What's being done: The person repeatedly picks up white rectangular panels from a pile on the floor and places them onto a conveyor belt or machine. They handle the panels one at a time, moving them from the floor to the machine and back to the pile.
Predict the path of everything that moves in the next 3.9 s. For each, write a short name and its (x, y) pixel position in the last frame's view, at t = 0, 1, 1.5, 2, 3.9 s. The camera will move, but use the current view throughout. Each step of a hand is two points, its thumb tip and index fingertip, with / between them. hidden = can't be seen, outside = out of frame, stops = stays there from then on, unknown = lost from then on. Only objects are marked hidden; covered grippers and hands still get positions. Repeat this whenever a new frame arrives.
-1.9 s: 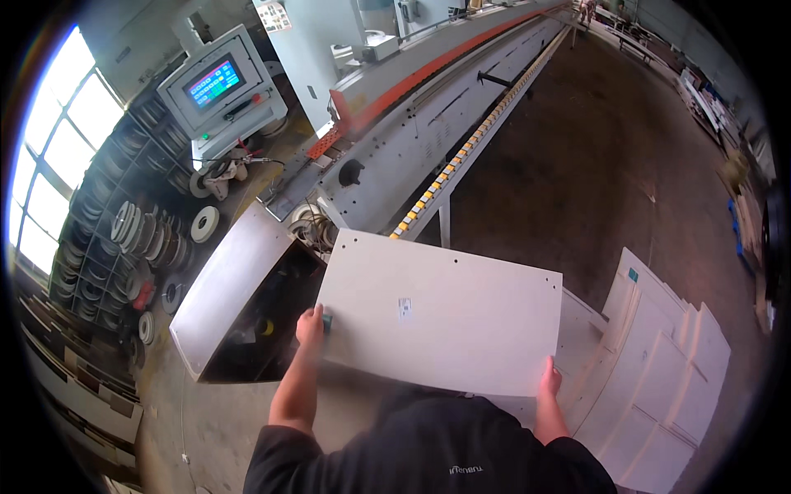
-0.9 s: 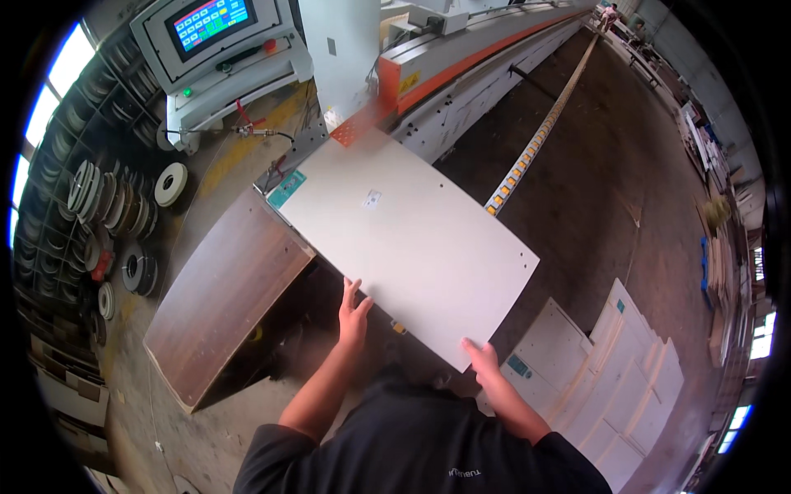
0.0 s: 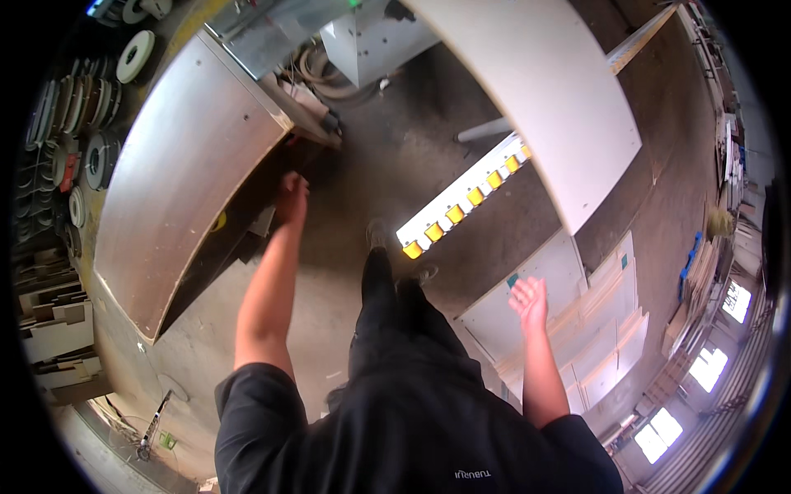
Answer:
white panel with corner holes: (612, 367) (612, 367) (612, 367) (612, 367) (565, 403)
left hand: (302, 177)/(300, 179) (271, 117)/(260, 120) (332, 231)/(326, 222) (380, 343)/(371, 330) (510, 391)/(505, 388)
right hand: (544, 280)/(527, 279) (483, 339)/(482, 340) (471, 328)/(469, 326) (443, 390)/(444, 384) (539, 404)/(529, 407)

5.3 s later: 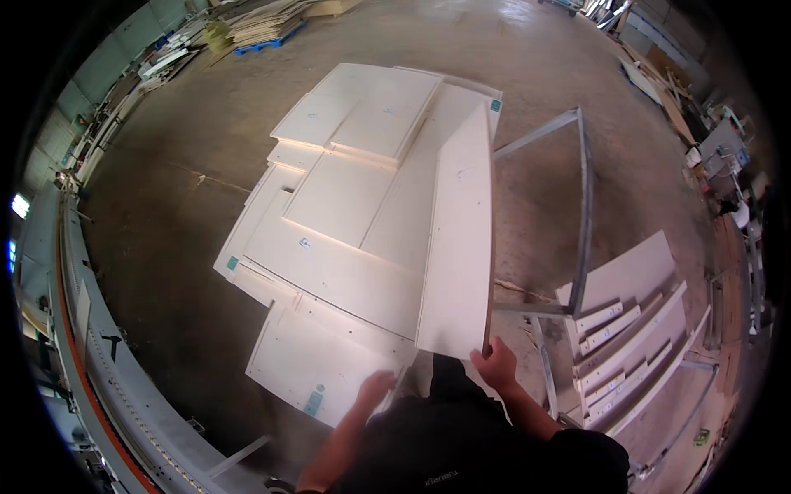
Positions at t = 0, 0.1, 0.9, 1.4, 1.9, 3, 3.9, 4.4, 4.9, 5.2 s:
white panel with corner holes: (460, 235) (457, 261) (428, 406) (334, 468) (287, 493) outside (131, 393) stops
long white panel with teal sticker: (414, 191) (414, 191) (414, 191) (414, 191) (414, 191) (414, 191) (414, 191) (414, 191) (424, 204) (424, 204)
left hand: (392, 379)/(391, 374) (400, 365)/(400, 358) (390, 388)/(389, 388) outside/(348, 491) outside outside outside (335, 477)/(335, 473) (355, 484)/(353, 479) (358, 486)/(360, 482)
right hand: (475, 353)/(489, 352) (476, 382)/(490, 379) (491, 476)/(508, 458) (482, 425)/(475, 426) (379, 426)/(387, 428) (272, 486)/(275, 474) (347, 465)/(354, 458) (415, 403)/(423, 402) (443, 286)/(455, 287) (442, 276)/(455, 278)

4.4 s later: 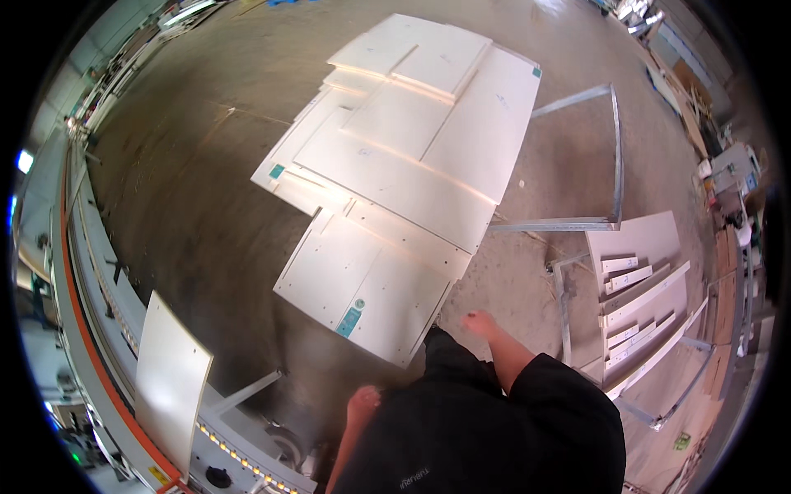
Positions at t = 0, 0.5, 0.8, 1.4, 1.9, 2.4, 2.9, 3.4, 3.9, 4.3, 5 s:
long white panel with teal sticker: (487, 123) (482, 135) (479, 137) (493, 145) (496, 179) (459, 225) (434, 270) (395, 274) (356, 335) (343, 385) (284, 429)
left hand: (377, 400)/(377, 395) (398, 409)/(394, 404) (404, 408)/(404, 405) (414, 354)/(408, 348) (449, 330)/(448, 296) (411, 371)/(408, 360) (389, 396)/(387, 381) (348, 399)/(355, 393) (314, 488)/(316, 485) outside outside
right hand: (463, 317)/(468, 319) (489, 208)/(498, 213) (488, 201)/(497, 207) (494, 236)/(499, 235) (466, 322)/(479, 326) (436, 337)/(443, 328) (482, 355)/(482, 357) (420, 366)/(417, 377) (444, 268)/(438, 276) (438, 275)/(427, 279) (376, 354)/(371, 358)

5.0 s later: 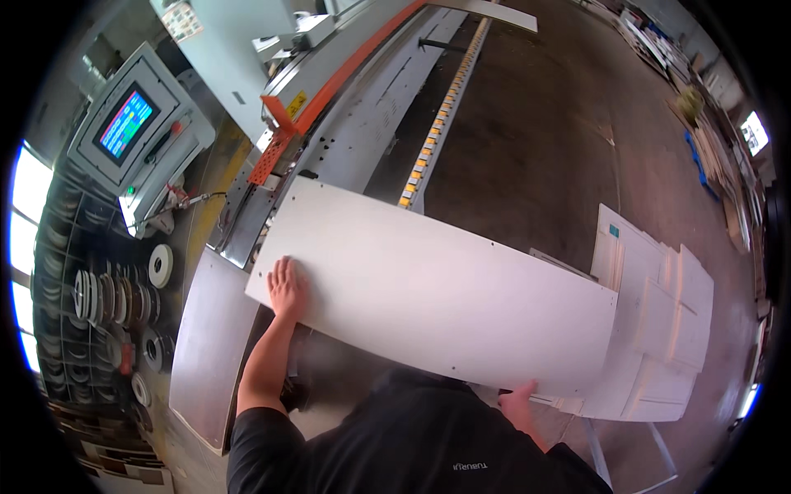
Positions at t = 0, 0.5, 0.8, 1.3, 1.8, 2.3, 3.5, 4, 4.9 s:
long white panel with teal sticker: (439, 290) (403, 252) (397, 246) (431, 208) (506, 33) stops
wide white panel with corner holes: (651, 314) (651, 314) (651, 314) (651, 314) (651, 314) (651, 314) (626, 355) (600, 388) (645, 354)
left hand: (304, 280)/(291, 261) (292, 257)/(282, 240) (291, 251)/(284, 234) (312, 206)/(309, 193) (466, 285)/(470, 280) (455, 391)/(455, 385) (476, 380)/(471, 378) (534, 368)/(526, 363) (540, 315)/(555, 317)
right hand: (535, 372)/(521, 365) (483, 340)/(474, 343) (483, 335)/(475, 336) (496, 293)/(491, 294) (496, 367)/(495, 367) (562, 403)/(561, 409) (536, 392)/(525, 393) (500, 465)/(485, 458) (595, 473)/(601, 457)

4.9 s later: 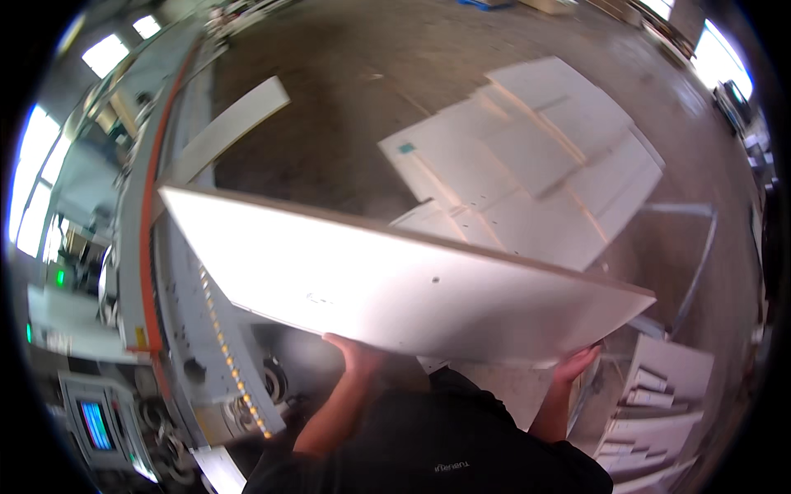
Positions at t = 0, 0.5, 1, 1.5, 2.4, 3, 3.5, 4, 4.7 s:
wide white panel with corner holes: (402, 284) (289, 392) (270, 397) (257, 385) (234, 385) (223, 338) (206, 146) stops
left hand: (328, 328)/(360, 306) (245, 381)/(247, 366) (246, 421)/(246, 409) (258, 439)/(257, 428) (244, 428)/(238, 436) (225, 391)/(221, 399) (224, 368)/(225, 362) (367, 360)/(372, 359) (502, 229)/(505, 232)
right hand: (602, 350)/(593, 329) (470, 307)/(453, 294) (378, 317)/(369, 311) (364, 339)/(356, 334) (344, 382)/(352, 374) (309, 339)/(325, 332) (368, 367)/(376, 359) (475, 396)/(478, 397) (531, 278)/(542, 278)

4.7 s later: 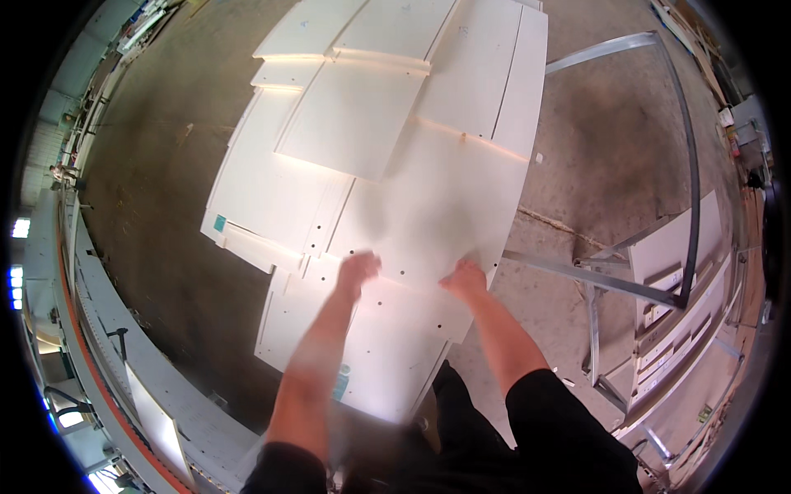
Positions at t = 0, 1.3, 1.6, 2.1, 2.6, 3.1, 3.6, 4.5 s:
small white drilled panel: (350, 117) (406, 80) (403, 142) (396, 217) (406, 319) (416, 425) (393, 434) (287, 492)
large white panel: (426, 204) (364, 213) (367, 276) (324, 356) stops
small white panel with label: (346, 130) (398, 102) (396, 162) (392, 235) stops
left hand: (364, 257)/(373, 253) (388, 316)/(389, 322) (368, 386)/(367, 384) (387, 439)/(383, 431) (388, 473)/(385, 464) (395, 456)/(396, 440) (392, 421)/(392, 425) outside
right hand: (444, 281)/(459, 266) (443, 279)/(459, 270) (451, 263)/(459, 264) (427, 310)/(434, 307) (468, 397)/(480, 393) (491, 476)/(502, 474) (508, 468)/(518, 461) (332, 432)/(352, 418)

